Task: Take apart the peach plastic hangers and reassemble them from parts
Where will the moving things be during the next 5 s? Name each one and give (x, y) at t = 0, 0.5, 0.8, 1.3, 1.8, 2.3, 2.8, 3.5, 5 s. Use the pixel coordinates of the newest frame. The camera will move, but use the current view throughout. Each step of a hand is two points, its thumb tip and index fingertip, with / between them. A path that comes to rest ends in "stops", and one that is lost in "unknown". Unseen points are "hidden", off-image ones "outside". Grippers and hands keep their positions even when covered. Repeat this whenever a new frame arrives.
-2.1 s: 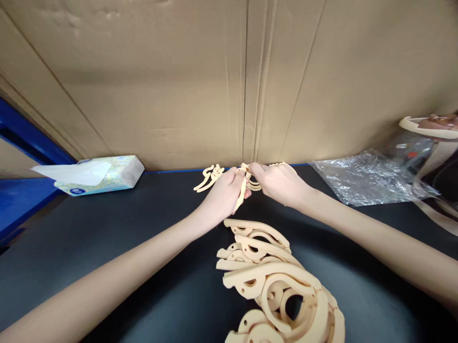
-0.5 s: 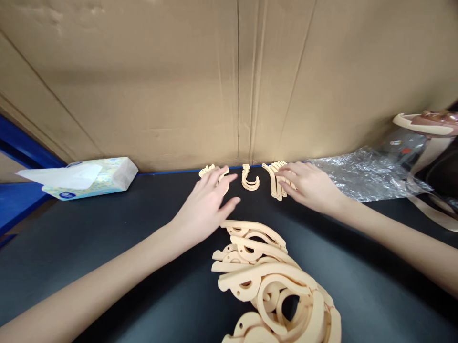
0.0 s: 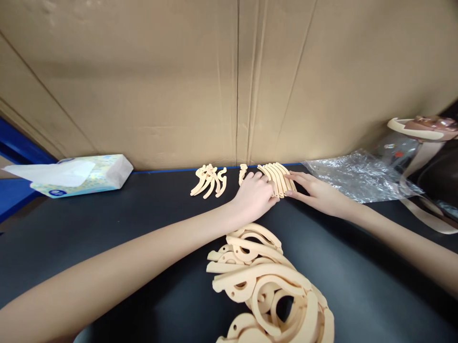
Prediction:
peach folding hanger: (277, 282) (277, 282) (277, 282) (279, 281) (298, 245) (288, 196) (302, 197) (316, 157) (238, 179)
peach hanger end piece: hidden hidden hidden hidden hidden (227, 212) (249, 182) (225, 162) hidden
left hand: (278, 197)/(269, 193) (272, 194)/(271, 190) (273, 196)/(269, 187) (238, 241)/(229, 240) (243, 216)/(240, 231) (235, 176)/(239, 190) (251, 160)/(251, 178) (233, 150)/(236, 165) (229, 201)/(250, 183)
right hand: (286, 193)/(283, 177) (282, 190)/(281, 178) (282, 189)/(282, 175) (262, 302)/(279, 270) (269, 231)/(291, 240) (279, 172)/(287, 182) (268, 163)/(272, 172) (300, 138)/(298, 145) (258, 176)/(257, 170)

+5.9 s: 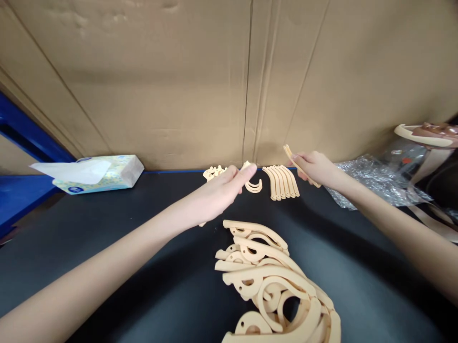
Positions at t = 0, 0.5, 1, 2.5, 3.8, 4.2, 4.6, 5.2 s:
peach folding hanger: (231, 196) (229, 201) (263, 182) (298, 182) (252, 183) (266, 171) (279, 154) (288, 162)
peach hanger arm piece: (301, 166) (297, 178) hidden hidden hidden hidden (293, 183) (293, 183)
peach hanger end piece: hidden hidden hidden hidden (229, 205) (226, 170) (194, 181) hidden
right hand: (292, 159)/(289, 170) (293, 167)/(298, 177) (262, 174)/(260, 178) (300, 149)/(299, 148) (264, 187)/(256, 184) (265, 165)/(260, 174) (276, 157)/(279, 156) (292, 173)/(291, 171)

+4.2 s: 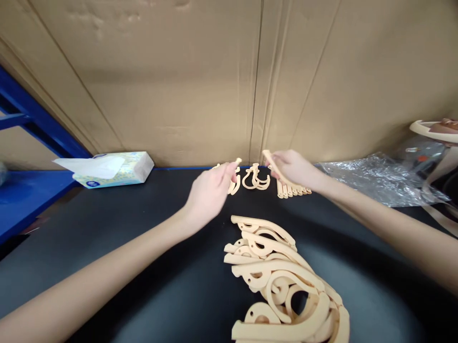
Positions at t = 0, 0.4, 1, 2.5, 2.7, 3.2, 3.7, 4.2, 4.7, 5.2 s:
peach folding hanger: (274, 167) (288, 150) (297, 158) (305, 178) (307, 178) (307, 178) hidden hidden hidden hidden
peach folding hanger: (289, 276) (289, 276) (289, 276) (289, 276) (289, 276) (294, 272) (310, 216) (305, 195) (305, 204) (335, 182)
peach hanger end piece: (235, 165) (201, 177) hidden (197, 177) stops
peach hanger end piece: hidden hidden hidden hidden hidden hidden hidden (258, 201) (257, 209) (201, 171)
left hand: (233, 162)/(233, 183) (208, 161)/(204, 162) (245, 194)/(245, 172) (236, 192)/(234, 177) (235, 190)/(233, 175) (263, 229)/(267, 218) (268, 194)/(264, 195) (257, 168)/(257, 186) (264, 170)/(257, 191) (208, 161)/(203, 171)
right hand: (273, 161)/(267, 170) (285, 152)/(287, 152) (301, 169)/(300, 167) (312, 185)/(304, 185) (290, 223)/(292, 221) (282, 267)/(283, 262) (293, 188)/(310, 206) (287, 174)/(294, 179) (278, 174)/(276, 181) (294, 160)/(291, 158)

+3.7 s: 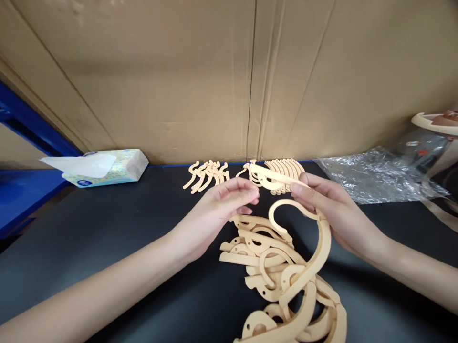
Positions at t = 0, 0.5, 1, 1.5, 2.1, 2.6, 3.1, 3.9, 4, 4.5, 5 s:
peach folding hanger: (308, 214) (302, 193) (302, 202) (333, 178) (256, 165) (240, 184) (230, 205) (245, 188) (246, 182) (272, 166) (292, 193)
peach hanger end piece: hidden (253, 200) (252, 208) (196, 169) (198, 173) (201, 178) (201, 178) hidden hidden hidden hidden
peach hanger arm piece: hidden hidden hidden hidden hidden (274, 173) (266, 186) (278, 155) hidden hidden hidden
left hand: (263, 192)/(260, 193) (252, 165)/(252, 184) (259, 167)/(252, 189) (204, 158)/(199, 169) (232, 149)/(248, 170) (242, 177)/(248, 179) (253, 189)/(257, 199) (248, 180)/(248, 176) (248, 177)/(247, 170) (243, 164)/(239, 159) (241, 168)/(240, 179)
right hand: (289, 185)/(307, 204) (283, 171)/(291, 176) (274, 171)/(273, 179) (291, 157)/(288, 154) (292, 155)/(307, 152) (273, 175)/(273, 172) (267, 192)/(261, 189) (270, 151)/(275, 161) (266, 144)/(269, 164) (257, 153)/(258, 152) (271, 167)/(261, 168)

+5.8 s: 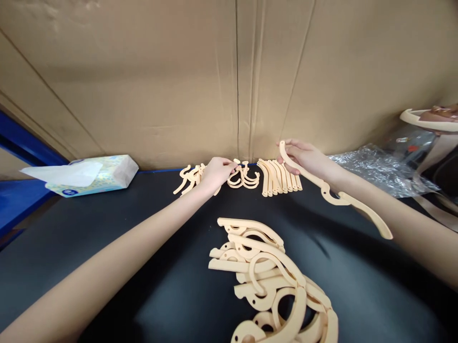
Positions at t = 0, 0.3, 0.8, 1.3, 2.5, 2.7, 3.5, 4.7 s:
peach folding hanger: (328, 189) (324, 190) (319, 198) (303, 206) (273, 183) (295, 154) (270, 174) (272, 175)
peach hanger end piece: hidden hidden hidden hidden (247, 170) (212, 156) (178, 180) (178, 180)
left hand: (239, 161)/(236, 167) (239, 163)/(235, 160) (237, 162)/(233, 163) (239, 166)/(233, 169) (251, 165)/(244, 184) (218, 153)/(217, 170) (274, 195)/(277, 182) (271, 193)/(268, 184)
right hand: (283, 150)/(275, 150) (286, 152)/(281, 140) (283, 156)/(281, 143) (279, 160)/(280, 149) (270, 168)/(264, 177) (289, 140)/(283, 147) (288, 175)/(281, 177) (284, 186)/(274, 179)

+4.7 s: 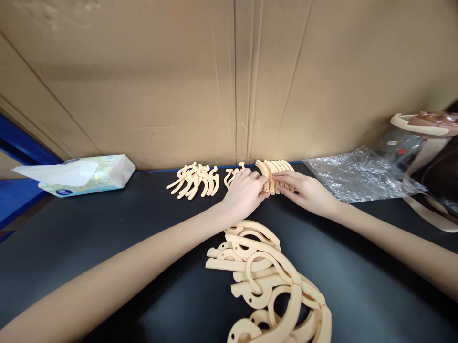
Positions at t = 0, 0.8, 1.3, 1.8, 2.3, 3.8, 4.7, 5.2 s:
peach folding hanger: (277, 272) (277, 272) (279, 268) (303, 235) (333, 203) (234, 183) (219, 224) (219, 224)
peach hanger end piece: hidden hidden hidden (231, 212) (243, 196) hidden hidden hidden
peach hanger arm piece: hidden hidden hidden hidden hidden (253, 176) (281, 155) (279, 159)
left hand: (267, 194)/(265, 185) (257, 195)/(254, 191) (237, 228)/(231, 220) (242, 180)/(229, 196) (243, 173)/(235, 188) (225, 163)/(236, 173) (245, 181)/(234, 208) (245, 181)/(226, 209)
right hand: (280, 187)/(270, 180) (275, 207)/(274, 207) (256, 244)/(273, 249) (270, 190)/(275, 193) (270, 165)/(271, 178) (254, 189)/(252, 173) (281, 163)/(279, 168) (272, 164)/(279, 169)

